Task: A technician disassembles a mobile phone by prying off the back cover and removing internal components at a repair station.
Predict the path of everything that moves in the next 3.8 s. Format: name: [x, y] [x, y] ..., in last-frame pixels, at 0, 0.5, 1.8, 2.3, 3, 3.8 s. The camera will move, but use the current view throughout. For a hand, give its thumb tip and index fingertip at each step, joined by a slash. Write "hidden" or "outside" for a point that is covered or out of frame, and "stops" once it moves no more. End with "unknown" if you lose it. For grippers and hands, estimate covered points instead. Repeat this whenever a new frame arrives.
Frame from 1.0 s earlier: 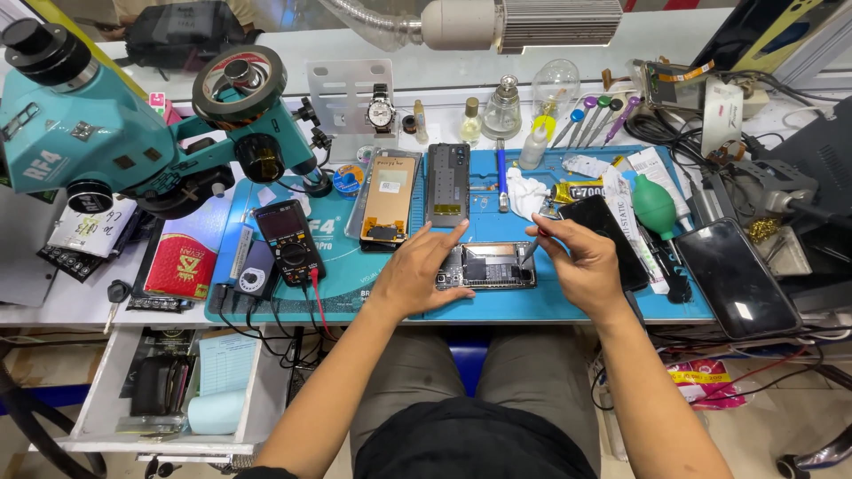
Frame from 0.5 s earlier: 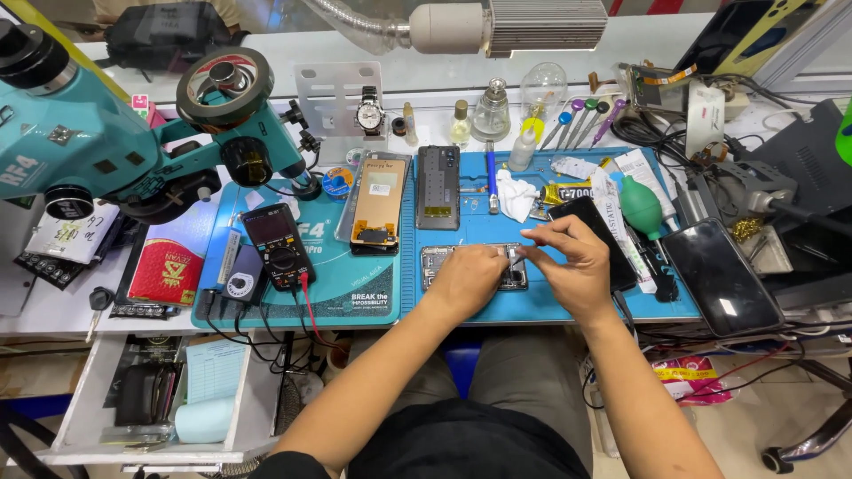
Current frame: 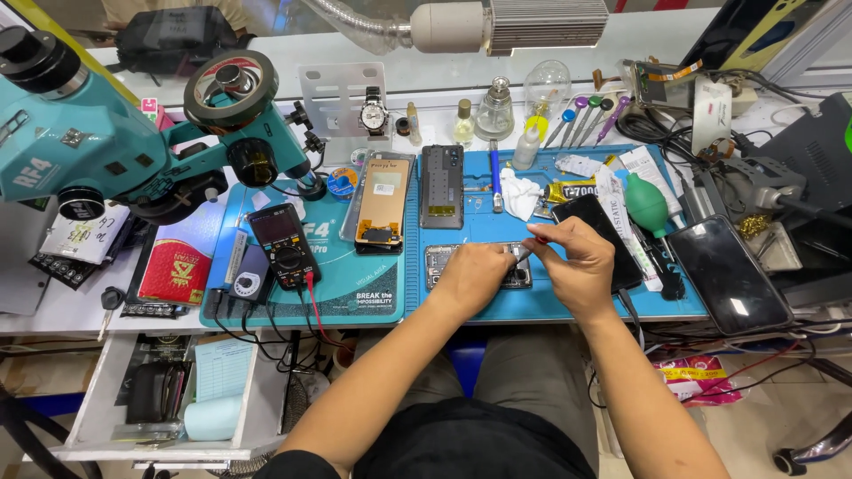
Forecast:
small precision screwdriver: [524, 254] [523, 251] [544, 252] [545, 252] [536, 255] [536, 254]
right hand: [526, 242]/[531, 226] [527, 237]/[520, 220] [552, 237]/[552, 218] [551, 238]/[552, 222] [532, 254]/[533, 237] [533, 248]/[527, 229]

